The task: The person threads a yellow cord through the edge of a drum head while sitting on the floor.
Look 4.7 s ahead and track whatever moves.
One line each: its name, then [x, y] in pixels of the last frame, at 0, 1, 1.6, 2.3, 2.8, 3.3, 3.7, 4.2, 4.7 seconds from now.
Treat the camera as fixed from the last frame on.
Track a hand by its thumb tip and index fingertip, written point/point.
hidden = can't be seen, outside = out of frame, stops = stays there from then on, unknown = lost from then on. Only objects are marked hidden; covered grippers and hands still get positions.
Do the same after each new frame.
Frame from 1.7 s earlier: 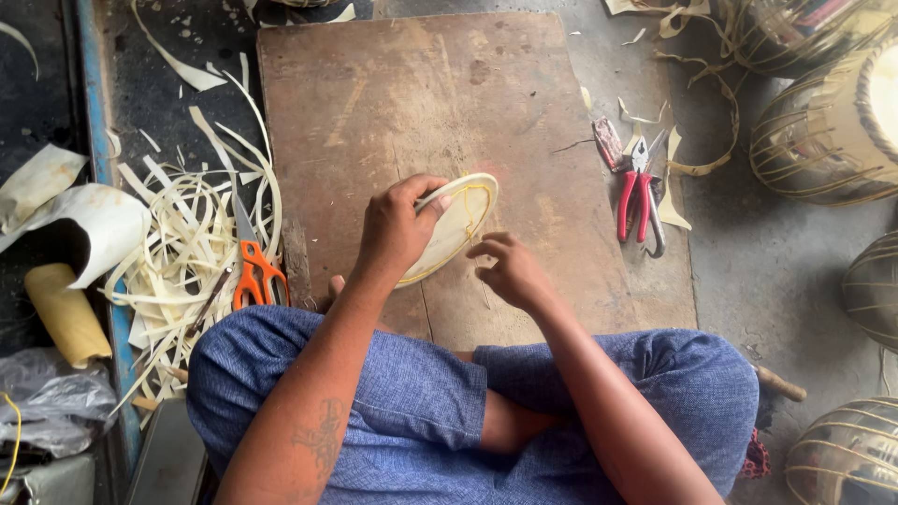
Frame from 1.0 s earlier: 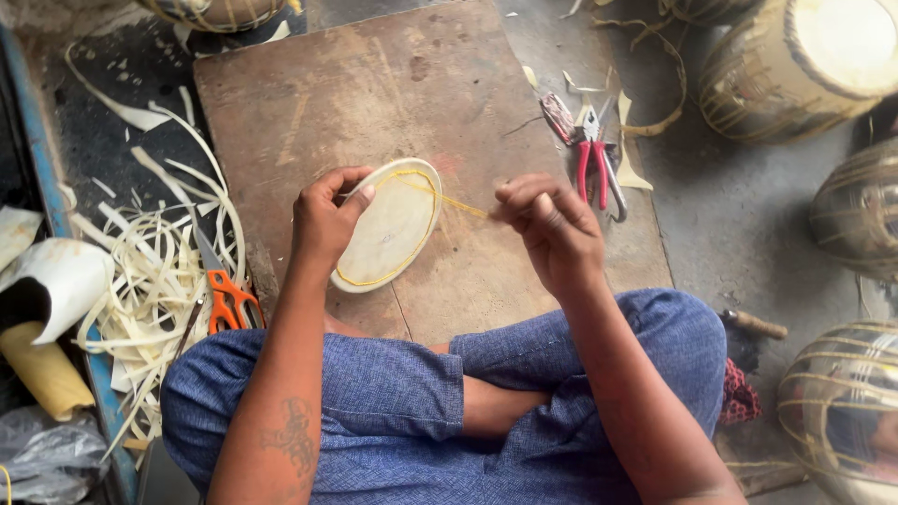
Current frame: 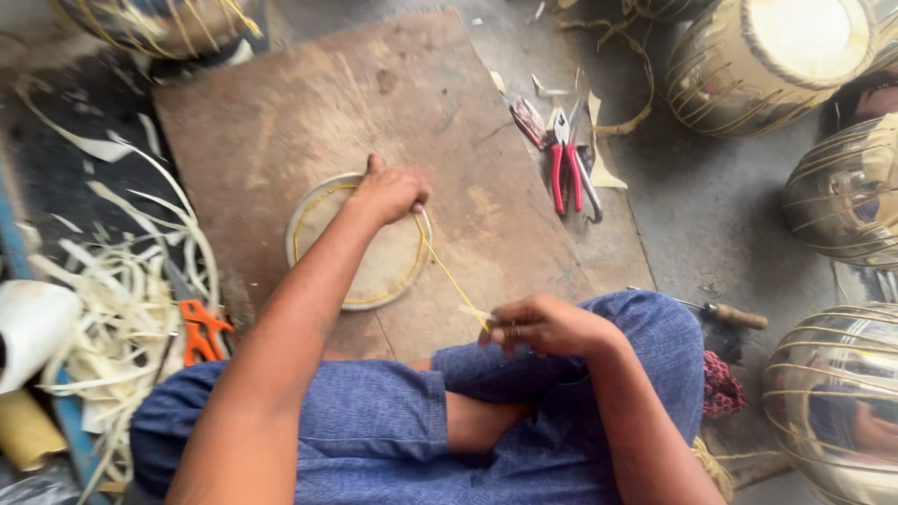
round white drum head: [358, 241] [353, 245] [357, 248] [352, 244] [347, 236] [343, 231] [340, 227] [349, 241] [387, 215]
yellow cord: [449, 275] [459, 284] [412, 292] [410, 290] [406, 316] [403, 296] [430, 273] [402, 306] [441, 283]
long metal needle: hidden hidden hidden [424, 217] [400, 241] [420, 234] [400, 262] hidden hidden
left hand: [414, 204]/[415, 207] [402, 268]/[402, 238] [380, 255]/[385, 242] [407, 265]/[395, 224] [399, 267]/[390, 263] [385, 260]/[384, 261] [387, 259]/[384, 259] [391, 264]/[393, 263] [423, 247]/[426, 247]
right hand: [496, 336]/[487, 342] [527, 243]/[513, 240] [422, 250]/[429, 250] [419, 243]/[415, 252] [399, 267]/[401, 275] [429, 261]/[425, 264] [424, 286]/[420, 286] [413, 276]/[425, 269] [434, 229]/[442, 222]

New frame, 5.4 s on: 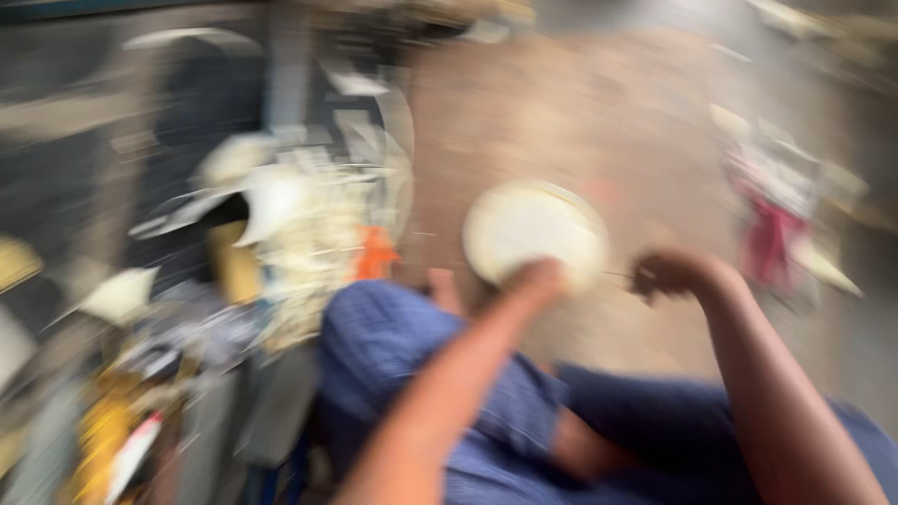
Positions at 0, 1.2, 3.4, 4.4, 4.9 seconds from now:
round white drum head: [535, 238] [539, 248] [581, 226] [526, 230] [532, 230]
yellow cord: hidden [570, 302] hidden [557, 307] [550, 303]
left hand: [584, 311]/[583, 310] [561, 292]/[556, 290] [601, 264]/[613, 270] [557, 273]/[552, 267] [561, 275]/[559, 273]
right hand: [647, 280]/[638, 291] [580, 273]/[579, 267] unknown

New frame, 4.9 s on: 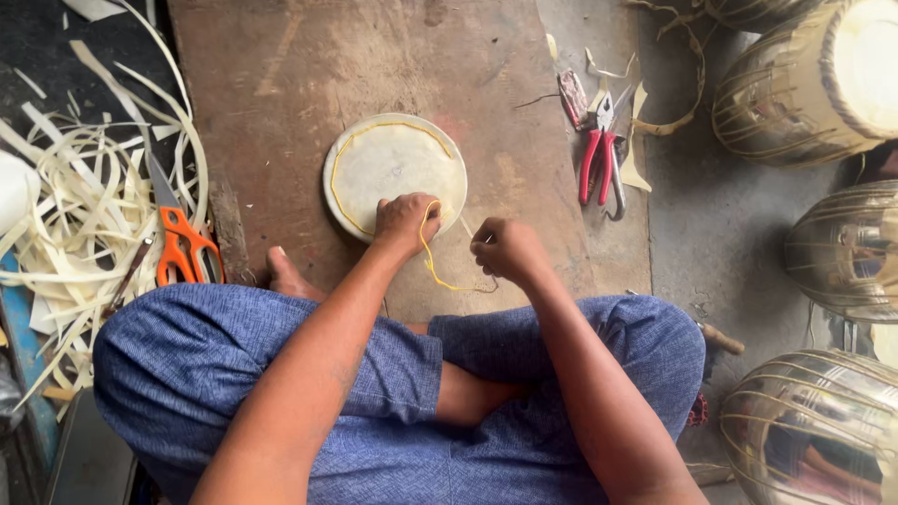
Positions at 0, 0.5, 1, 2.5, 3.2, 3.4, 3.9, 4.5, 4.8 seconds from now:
round white drum head: [394, 178] [396, 183] [396, 196] [413, 204] [403, 193] [402, 192] [394, 205] [395, 210] [397, 212]
yellow cord: [431, 260] [426, 263] [429, 257] [470, 286] [469, 246] [459, 240] [441, 242] [438, 265] [471, 251]
long metal needle: [467, 229] [456, 233] [438, 203] hidden hidden [472, 271] [432, 206] hidden hidden
left hand: [437, 224]/[434, 222] [437, 221]/[434, 221] [435, 230]/[431, 233] [446, 243]/[447, 239] [447, 226]/[439, 224] [448, 227]/[440, 227] [444, 240]/[439, 237] [427, 256]/[425, 254] [428, 256]/[424, 256]
right hand: [477, 248]/[478, 248] [463, 260]/[470, 251] [445, 220]/[454, 216] [488, 311]/[482, 311] [479, 261]/[478, 256] [463, 248]/[465, 247] [455, 242]/[461, 240] [476, 176]/[478, 183] [492, 202]/[485, 213]

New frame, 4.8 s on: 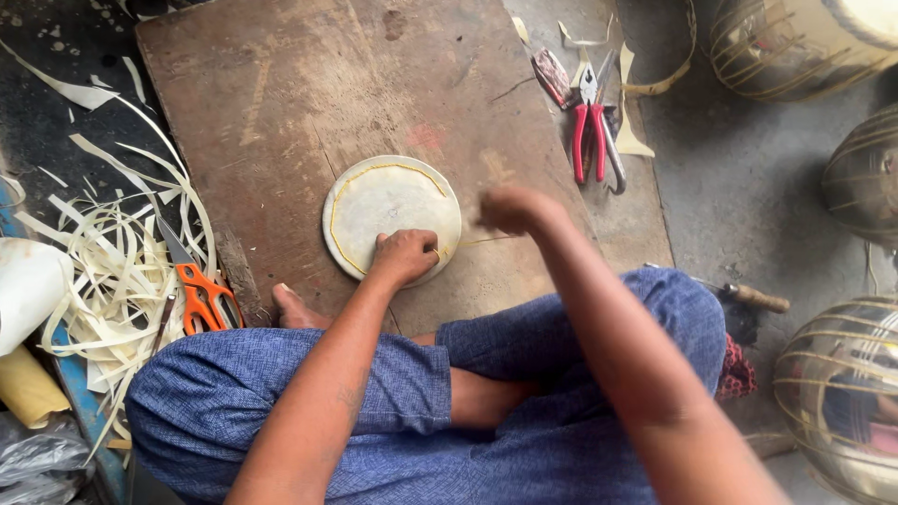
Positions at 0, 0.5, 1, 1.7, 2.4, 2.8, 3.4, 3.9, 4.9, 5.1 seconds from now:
round white drum head: [391, 220] [393, 211] [402, 197] stops
yellow cord: [474, 243] [455, 222] [470, 215] [519, 160] [505, 190] [429, 159] [425, 158] [457, 186] [472, 166] [471, 178]
long metal needle: hidden hidden [532, 141] [540, 93] [524, 123] hidden hidden hidden hidden hidden
left hand: [433, 255]/[430, 256] [442, 262]/[430, 248] [448, 266]/[430, 255] [453, 246]/[436, 239] [493, 211]/[499, 218] [418, 147]/[420, 140] [439, 165]/[429, 146] [450, 199]/[450, 168] [456, 177]/[460, 173] [461, 182]/[458, 180]
right hand: [487, 191]/[483, 203] [493, 138]/[482, 152] [516, 148]/[504, 161] [528, 120]/[515, 132] [528, 133]/[491, 152] [449, 205]/[446, 184] [451, 187]/[449, 187] [466, 186]/[470, 186] [466, 187]/[470, 180] [471, 191]/[478, 191]

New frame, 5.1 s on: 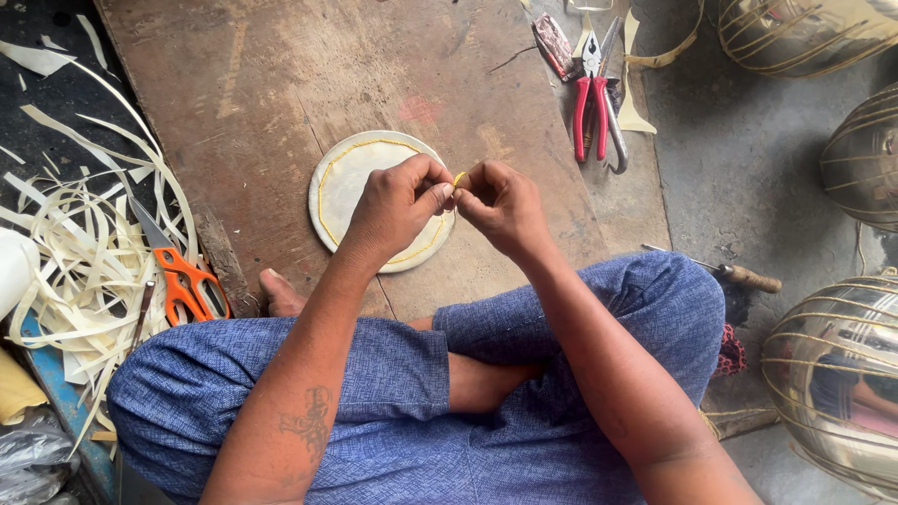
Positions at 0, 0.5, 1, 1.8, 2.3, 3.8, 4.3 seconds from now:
yellow cord: [457, 180] [459, 178] [464, 192] [489, 179] [471, 188] [458, 170] [454, 183]
left hand: [447, 185]/[443, 182] [443, 181]/[433, 178] [456, 202]/[450, 191] [458, 205]/[460, 197] [457, 194]/[459, 194] [447, 190]/[442, 187] [447, 189]/[445, 192]
right hand: [458, 193]/[466, 192] [488, 182]/[483, 166] [476, 186]/[470, 168] [528, 162]/[531, 129] [545, 145]/[533, 135] [473, 206]/[473, 200] [477, 191]/[479, 181]

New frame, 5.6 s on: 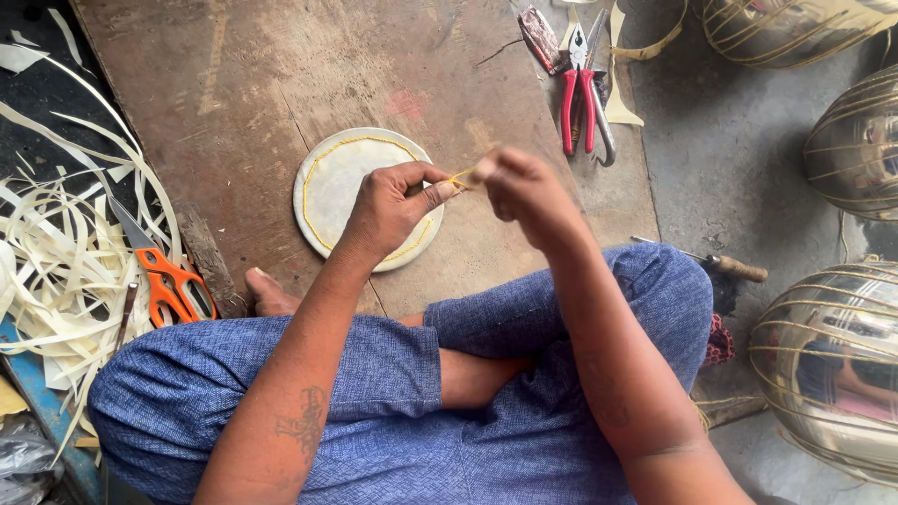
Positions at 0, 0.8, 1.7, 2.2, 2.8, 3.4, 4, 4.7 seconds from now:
yellow cord: [460, 178] [463, 165] [459, 172] [460, 178] [453, 168] [452, 178] [443, 166] [439, 171]
long metal needle: hidden hidden [483, 222] [493, 237] hidden hidden hidden hidden
left hand: [449, 189]/[449, 185] [444, 183]/[446, 177] [447, 183]/[437, 181] [447, 185]/[438, 179] [440, 180]/[430, 177] [438, 173]/[428, 172] [433, 163]/[431, 166] [431, 168]/[428, 172]
right hand: [479, 171]/[470, 169] [452, 192]/[457, 188] [462, 184]/[465, 184] [458, 187]/[460, 174] [472, 195]/[465, 184] [460, 197]/[459, 191] [469, 174]/[456, 164] [464, 186]/[456, 176]

